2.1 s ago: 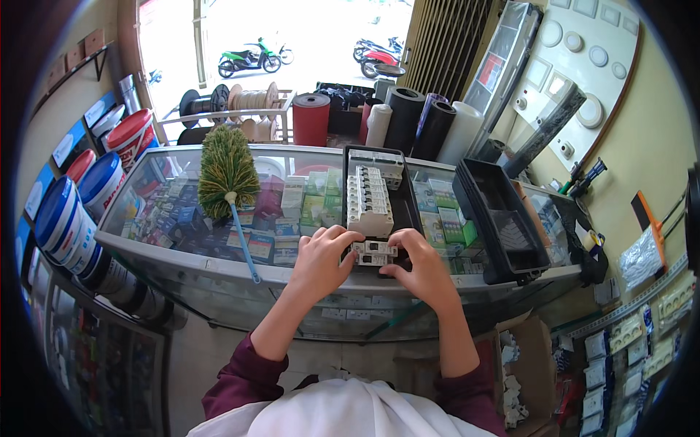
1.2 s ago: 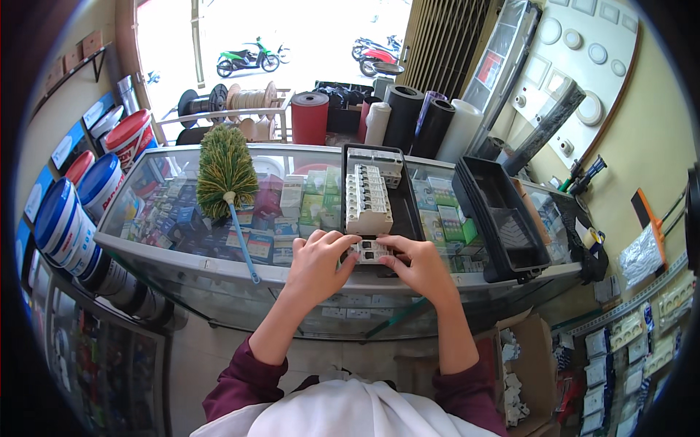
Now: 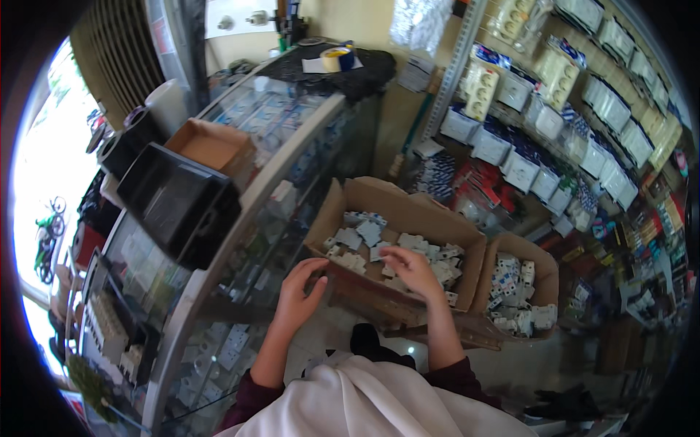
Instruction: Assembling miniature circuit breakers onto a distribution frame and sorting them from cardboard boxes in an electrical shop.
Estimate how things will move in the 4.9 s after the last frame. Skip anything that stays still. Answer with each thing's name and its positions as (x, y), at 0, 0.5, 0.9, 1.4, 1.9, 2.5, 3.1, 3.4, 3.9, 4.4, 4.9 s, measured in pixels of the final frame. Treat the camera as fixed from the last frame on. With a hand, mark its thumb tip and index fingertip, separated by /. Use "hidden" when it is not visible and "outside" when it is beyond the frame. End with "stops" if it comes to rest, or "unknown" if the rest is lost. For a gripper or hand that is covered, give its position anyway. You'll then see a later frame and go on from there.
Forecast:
white circuit breaker: hidden hidden hidden (409, 226) (252, 306) (106, 352) (117, 347) stops
left hand: (321, 280)/(324, 261) (420, 260)/(420, 250) (421, 259)/(418, 252) (420, 252)/(399, 215) (266, 334)/(252, 290) (114, 366)/(101, 358) (124, 363)/(113, 354) stops
right hand: (388, 259)/(383, 252) (443, 267)/(437, 254) (441, 262)/(442, 255) (413, 227)/(421, 225) (271, 301)/(252, 281) (113, 340)/(98, 334) (128, 337)/(113, 322) (126, 334)/(117, 319) (130, 340)/(121, 323) (131, 332)/(123, 325) (130, 333)/(119, 322)

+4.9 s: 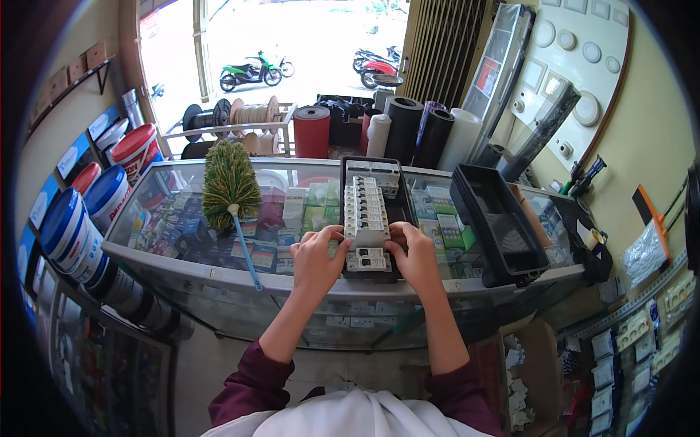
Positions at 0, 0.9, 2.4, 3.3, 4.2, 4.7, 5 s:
white circuit breaker: hidden hidden hidden hidden (505, 380) (540, 359) (525, 340)
left hand: (347, 244)/(339, 232) (346, 248)/(339, 235) (355, 252)/(349, 229) (524, 380)/(526, 374) (503, 380)/(497, 368) (531, 362)/(532, 344) (510, 343)/(514, 332)
right hand: (389, 244)/(393, 228) (387, 241)/(390, 228) (425, 259)/(439, 236) (524, 398)/(525, 398) (504, 386)/(512, 384) (532, 366)/(539, 357) (514, 346)/(523, 337)

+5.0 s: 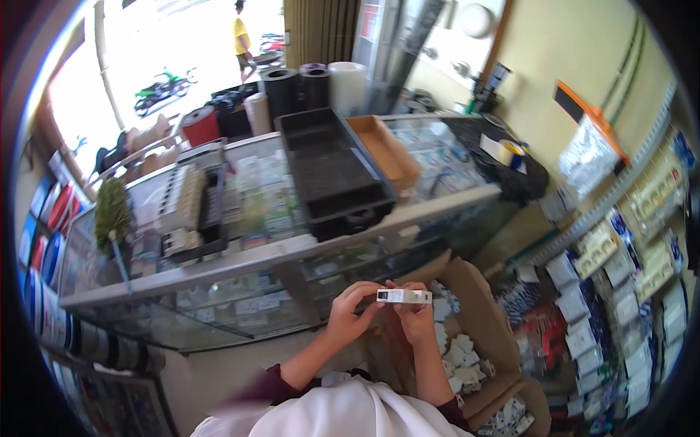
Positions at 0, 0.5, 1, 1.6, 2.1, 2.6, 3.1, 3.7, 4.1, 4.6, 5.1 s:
white circuit breaker: (404, 296) (246, 285) (173, 218) (181, 221) (182, 223) (182, 219) (179, 220) stops
left hand: (380, 303)/(380, 290) (226, 296)/(222, 283) (160, 230)/(154, 216) (167, 235)/(161, 218) (168, 234)/(161, 217) (172, 240)/(165, 226) (175, 242)/(170, 231) (176, 245)/(171, 234) (173, 244)/(176, 239) (173, 241)/(172, 230) (174, 239)/(173, 227)
right hand: (392, 306)/(403, 293) (247, 303)/(252, 280) (190, 223)/(188, 208) (196, 225)/(193, 210) (200, 225)/(195, 212) (195, 225)/(185, 204) (197, 222)/(170, 204) (200, 229)/(173, 209) (196, 229)/(171, 209) (179, 228)/(162, 204) (190, 222)/(169, 207)

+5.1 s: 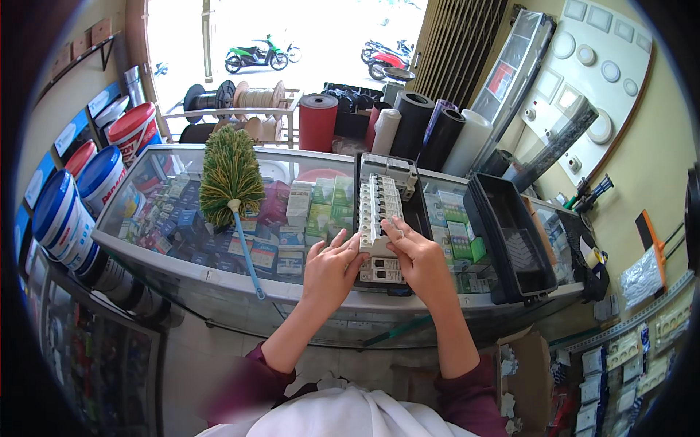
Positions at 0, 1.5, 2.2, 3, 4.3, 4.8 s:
left hand: (365, 257)/(361, 241) (510, 391)/(517, 386) (489, 412)/(494, 404) (505, 394)/(508, 389) (516, 382)/(513, 395) (519, 379)/(514, 392)
right hand: (399, 248)/(384, 224) (533, 411)/(528, 409) (498, 419)/(500, 414) (502, 420)/(510, 412) (525, 396)/(519, 391) (507, 404)/(524, 389)

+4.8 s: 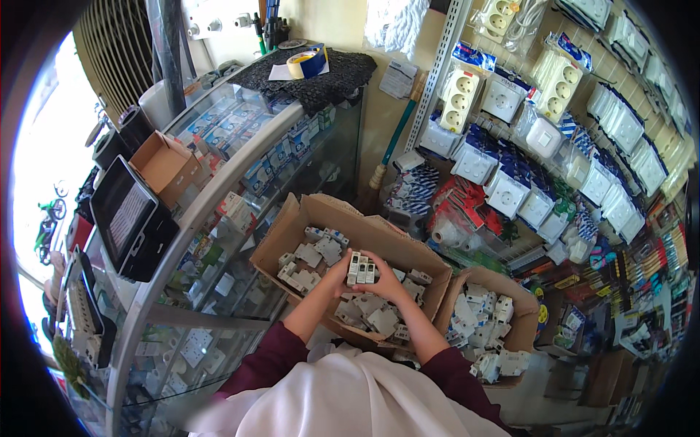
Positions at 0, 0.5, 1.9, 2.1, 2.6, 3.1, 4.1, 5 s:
green and yellow duster with blue handle: (69, 363) (69, 363) (69, 363) (69, 363) (69, 363) (69, 363) (75, 375) outside
bunch of white circuit breakers: (362, 269) (363, 268) (342, 273) (318, 286) (219, 362) (184, 432) outside outside
left hand: (349, 249)/(366, 261) (351, 248)/(366, 258) (328, 249)/(350, 254) (299, 266)/(322, 266) (203, 349)/(221, 340) (171, 426)/(178, 412) outside outside
right hand: (355, 291)/(362, 254) (357, 290)/(363, 251) (334, 304)/(337, 247) (312, 318)/(305, 258) (223, 385)/(190, 362) outside (89, 388)/(79, 374) outside

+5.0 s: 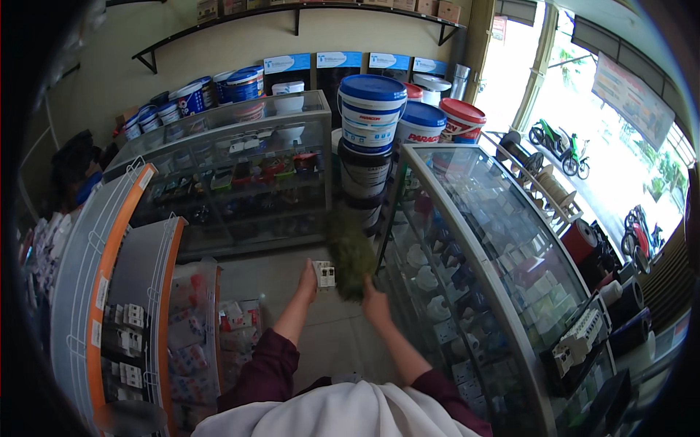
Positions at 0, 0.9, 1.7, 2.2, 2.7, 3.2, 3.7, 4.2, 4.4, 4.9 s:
green and yellow duster with blue handle: (350, 257) (353, 274) (372, 258) (376, 239) (348, 247) (341, 240) (378, 228) (518, 231) (517, 237) (526, 243)
bunch of white circuit breakers: (325, 274) hidden (326, 255) (335, 240) (329, 244) (323, 247) (316, 251) (384, 268) (414, 273) (480, 298)
left hand: (307, 257)/(322, 261) (334, 260)/(346, 272) (316, 251)/(332, 249) (334, 236)/(350, 237) (329, 233)/(349, 240) (313, 242)/(327, 245) (326, 245)/(336, 250) (387, 254)/(397, 266) (415, 255)/(424, 272) (485, 270)/(494, 292)
right hand: (367, 298)/(367, 274) (376, 314)/(374, 295) (354, 296)/(364, 274) (372, 278)/(382, 256) (366, 289)/(367, 264) (350, 289)/(352, 265) (383, 275)/(390, 248) (499, 251)/(516, 246) (504, 255)/(516, 255) (470, 316)/(495, 284)

